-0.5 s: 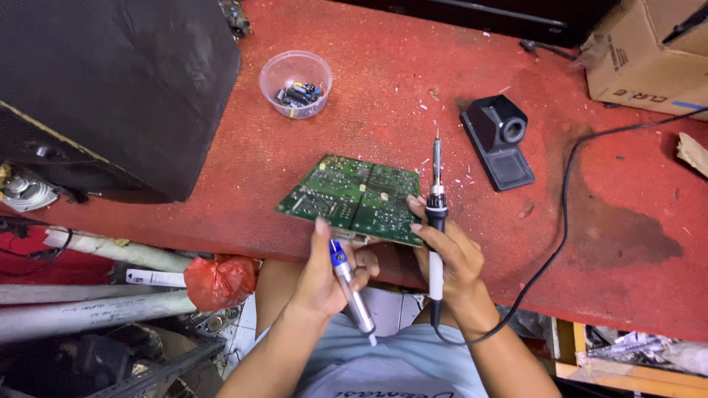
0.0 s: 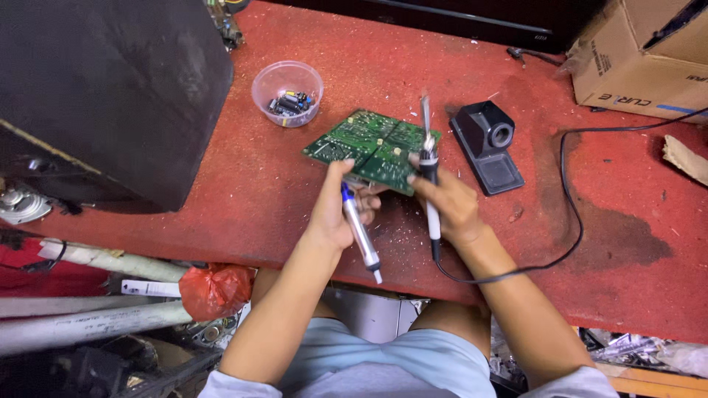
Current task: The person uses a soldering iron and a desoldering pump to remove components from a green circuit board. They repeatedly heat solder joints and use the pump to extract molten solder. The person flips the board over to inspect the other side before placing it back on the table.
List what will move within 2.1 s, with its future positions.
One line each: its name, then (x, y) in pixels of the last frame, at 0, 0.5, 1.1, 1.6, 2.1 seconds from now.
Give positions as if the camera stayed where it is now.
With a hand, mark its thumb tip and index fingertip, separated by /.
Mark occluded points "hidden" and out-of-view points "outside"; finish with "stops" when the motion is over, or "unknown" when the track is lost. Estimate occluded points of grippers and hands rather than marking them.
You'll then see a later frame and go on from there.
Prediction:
black and white soldering iron: (430, 182) (433, 195) (454, 184) (540, 184) (527, 183)
silver and blue desoldering pump: (361, 232) (354, 252) (362, 249) (367, 248) (369, 245)
left hand: (351, 158)/(376, 177) (366, 194)/(366, 204) (369, 199)/(367, 206) (370, 200)/(363, 211) (382, 205)/(376, 205)
right hand: (416, 183)/(406, 181) (418, 199)/(411, 199) (430, 197)/(430, 179) (560, 182)/(518, 167) (502, 173)/(490, 174)

